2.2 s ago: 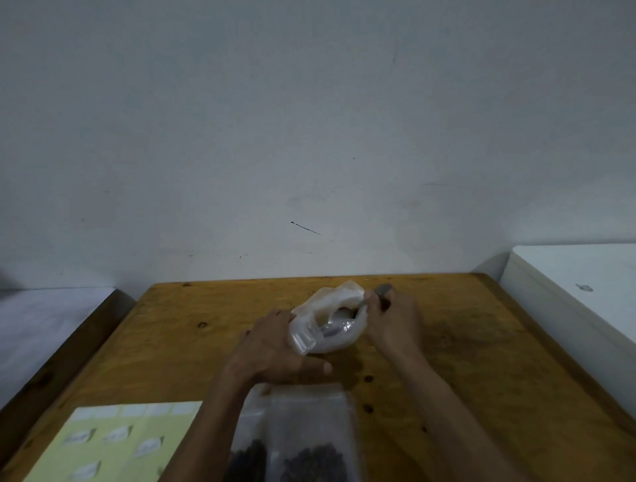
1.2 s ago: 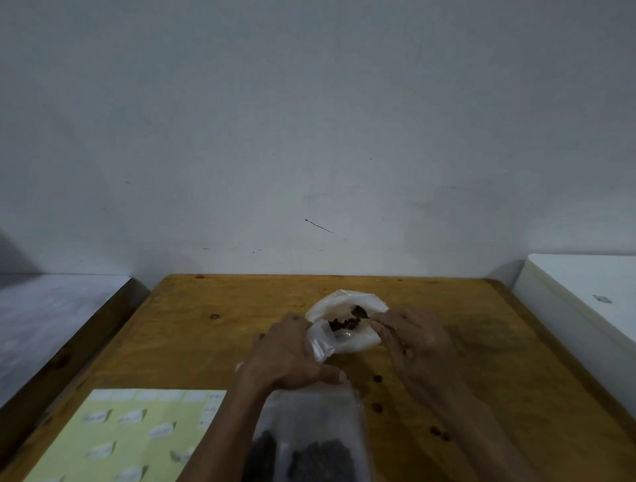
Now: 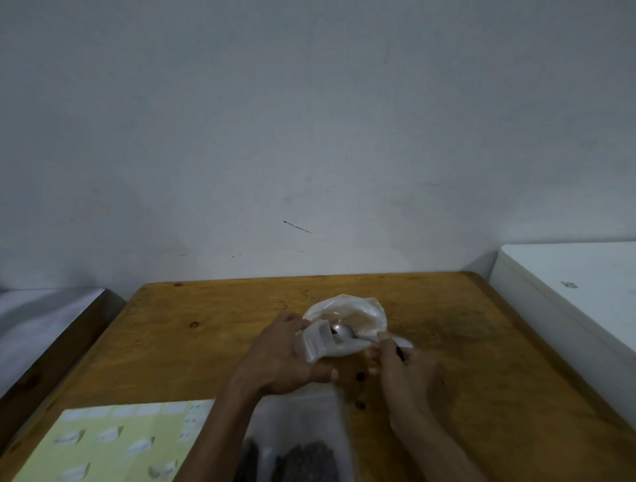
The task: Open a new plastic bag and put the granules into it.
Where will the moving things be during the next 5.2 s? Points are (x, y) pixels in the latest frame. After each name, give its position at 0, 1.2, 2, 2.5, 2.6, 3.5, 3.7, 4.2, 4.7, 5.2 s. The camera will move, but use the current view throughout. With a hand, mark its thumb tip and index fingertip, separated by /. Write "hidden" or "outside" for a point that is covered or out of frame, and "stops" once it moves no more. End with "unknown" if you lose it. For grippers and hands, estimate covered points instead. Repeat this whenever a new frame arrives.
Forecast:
metal spoon: (368, 339) (364, 331) (368, 312) (367, 315) (358, 316) (357, 328) (366, 331) (367, 340) (359, 346) (357, 347)
frosted zip pouch with few granules: (315, 342) (301, 346) (304, 346) (299, 343) (299, 342) (306, 347) (307, 348) (311, 328) (306, 336) (297, 337)
left hand: (341, 370)/(314, 322) (310, 384)/(306, 322) (325, 385)/(304, 316) (334, 369)/(302, 315) (335, 368)/(306, 316) (330, 383)/(307, 310) (332, 387)/(311, 310) (336, 371)/(323, 294) (328, 384)/(322, 310) (319, 384)/(312, 311)
right hand: (382, 334)/(373, 340) (377, 328)/(372, 331) (386, 311)/(381, 316) (386, 305)/(380, 312) (373, 303)/(365, 314) (370, 321)/(359, 317) (370, 332)/(365, 323) (377, 339)/(370, 342) (366, 344)/(363, 345) (368, 344)/(366, 345)

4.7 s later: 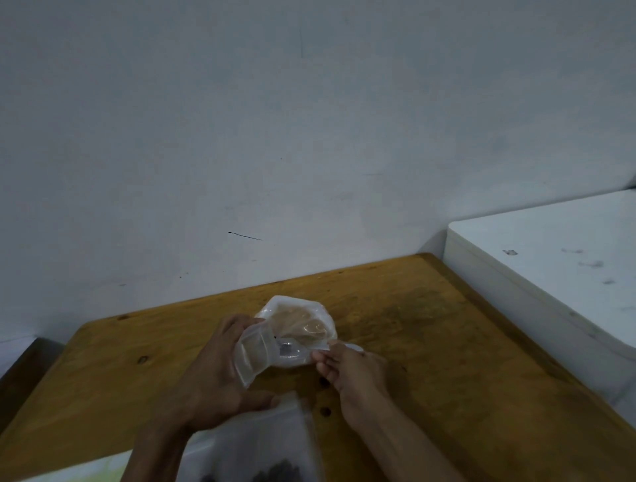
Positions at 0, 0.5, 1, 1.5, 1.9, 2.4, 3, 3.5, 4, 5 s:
metal spoon: (318, 351) (316, 352) (317, 351) (333, 346) (334, 346) (327, 341) (320, 355) (308, 354) (318, 342) (327, 322)
crumpled open plastic bag: (298, 330) (295, 335) (287, 342) (287, 342) (285, 343) (289, 345) (306, 336) (297, 343) (296, 338) (296, 329)
frosted zip pouch with few granules: (254, 354) (247, 356) (236, 358) (239, 360) (238, 362) (246, 365) (263, 353) (240, 365) (245, 363) (252, 361)
left hand: (283, 400)/(269, 323) (275, 401)/(261, 325) (261, 398)/(247, 327) (264, 399)/(246, 329) (264, 401)/(243, 331) (272, 408)/(252, 330) (284, 396)/(274, 326) (265, 410)/(258, 337) (270, 403)/(256, 331) (277, 400)/(257, 325)
right hand: (325, 347)/(323, 348) (326, 347)/(325, 348) (332, 347)/(328, 348) (347, 340)/(344, 342) (350, 340)/(345, 344) (342, 336)/(334, 343) (321, 353)/(317, 352) (319, 353)/(318, 351) (333, 339)/(329, 339) (343, 318)/(339, 321)

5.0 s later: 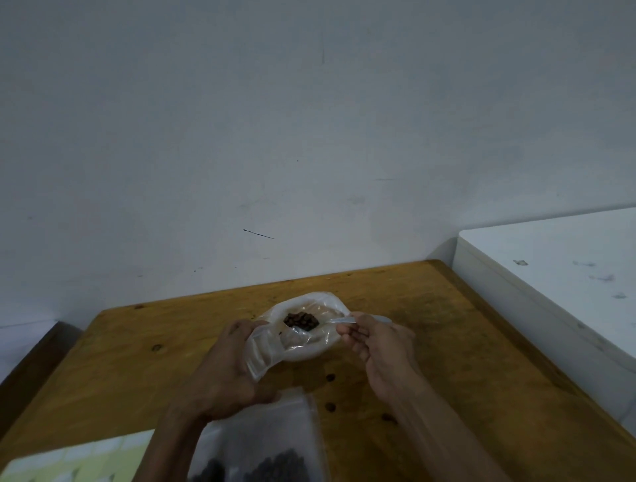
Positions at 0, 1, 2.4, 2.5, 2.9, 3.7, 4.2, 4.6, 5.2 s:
metal spoon: (336, 320) (315, 323) (329, 352) (329, 352) (339, 348) (344, 343) (344, 343) (335, 353) (340, 351)
frosted zip pouch with few granules: (262, 353) (261, 356) (254, 346) (256, 345) (257, 333) (253, 355) (256, 352) (273, 334) (249, 350)
left hand: (285, 392)/(269, 319) (293, 385)/(269, 320) (273, 386)/(270, 315) (272, 386)/(270, 315) (274, 375)/(272, 305) (264, 391)/(266, 323) (265, 389)/(270, 318) (284, 372)/(290, 305) (260, 387)/(263, 322)
right hand: (352, 317)/(347, 319) (334, 313)/(324, 323) (343, 348)/(337, 351) (341, 348)/(335, 350) (351, 342)/(342, 346) (356, 337)/(351, 340) (355, 341)/(347, 345) (343, 350)/(338, 351) (349, 350)/(350, 349)

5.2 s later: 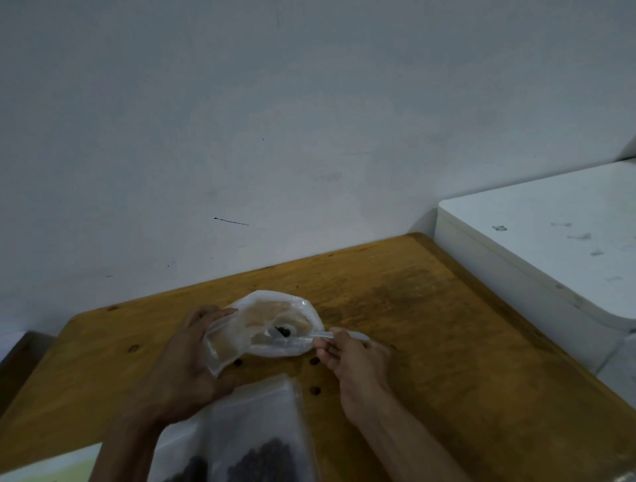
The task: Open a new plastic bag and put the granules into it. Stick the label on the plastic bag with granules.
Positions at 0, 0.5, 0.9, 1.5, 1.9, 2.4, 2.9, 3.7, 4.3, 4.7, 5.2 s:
metal spoon: (318, 335) (320, 299) (315, 283) (327, 284) (273, 268) (321, 237) (352, 282) stops
crumpled open plastic bag: (277, 322) (269, 303) (269, 288) (270, 274) stops
frosted zip pouch with few granules: (226, 343) (221, 329) (228, 309) (222, 302) (213, 310) (209, 295) (219, 286) (161, 373) (180, 391) (170, 421) outside
left hand: (240, 378)/(238, 313) (242, 355)/(226, 302) (249, 338)/(231, 295) (246, 325)/(217, 269) (247, 324)/(207, 272) (245, 301)/(199, 256) (248, 286)/(216, 251) (145, 352)/(179, 298) (140, 350)/(162, 340) (134, 373)/(149, 366) outside
right hand: (330, 332)/(331, 331) (332, 294)/(329, 298) (327, 280)/(324, 284) (338, 279)/(335, 283) (285, 252)/(277, 264) (338, 227)/(338, 220) (358, 288)/(360, 292) (187, 309)/(198, 251) (173, 339)/(175, 329) (177, 352)/(176, 356) (59, 376)/(46, 397)

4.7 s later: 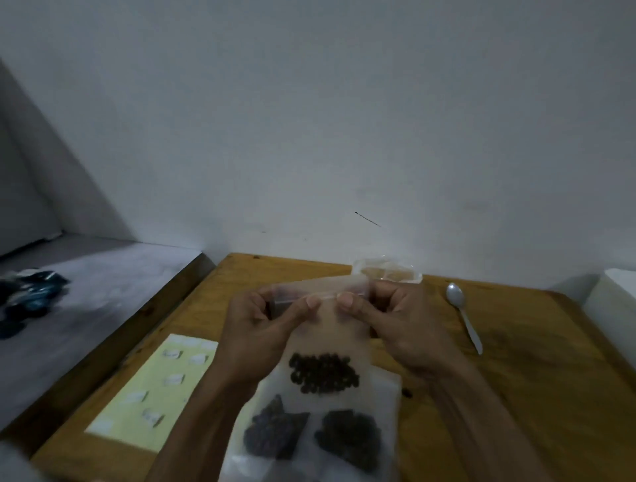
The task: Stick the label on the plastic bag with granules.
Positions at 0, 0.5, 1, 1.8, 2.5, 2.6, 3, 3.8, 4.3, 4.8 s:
frosted zip pouch with few granules: (323, 345) (246, 349) (59, 359) (37, 384) (101, 394) (104, 392) (97, 389) (40, 387) (193, 316) (242, 271)
small white label: hidden hidden hidden (125, 394) (98, 355) (103, 353) (79, 360) (21, 362) (189, 296) (241, 257)
left hand: (313, 300)/(316, 301) (212, 314)/(231, 311) (11, 327)/(41, 327) outside/(20, 349) (87, 346)/(103, 352) (96, 352)/(105, 351) (69, 349)/(80, 345) (4, 360)/(3, 352) (180, 293)/(182, 291) (232, 271)/(216, 256)
right hand: (342, 299)/(337, 302) (276, 280)/(260, 291) (159, 403)/(172, 416) (120, 394)/(128, 395) (95, 352)/(103, 349) (101, 350)/(104, 347) (74, 354)/(109, 329) (181, 370)/(183, 362) (209, 295)/(218, 295) (255, 271)/(267, 257)

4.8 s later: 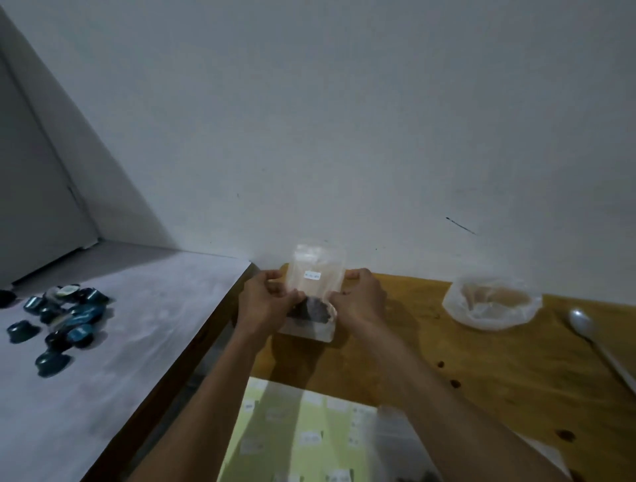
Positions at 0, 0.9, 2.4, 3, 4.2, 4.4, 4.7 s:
frosted zip pouch with few granules: (313, 292) (303, 304) stops
frosted zip pouch filled with granules: (397, 447) (397, 447) (188, 469) (192, 457) (211, 455) (239, 455) (244, 451)
small white label: (312, 275) (307, 293) stops
small white label: hidden hidden hidden (249, 447) (215, 434) (200, 451) (218, 437)
left hand: (304, 293)/(281, 274) (363, 369)/(344, 344) (106, 453)/(123, 472) (109, 437)/(135, 441) (138, 428)/(162, 440) (172, 416)/(197, 429) (215, 438)/(216, 417)
right hand: (330, 293)/(343, 275) (421, 384)/(424, 370) (267, 427)/(288, 446) (247, 438)/(257, 448) (225, 424)/(225, 423) (204, 433)/(210, 426) (211, 424)/(228, 412)

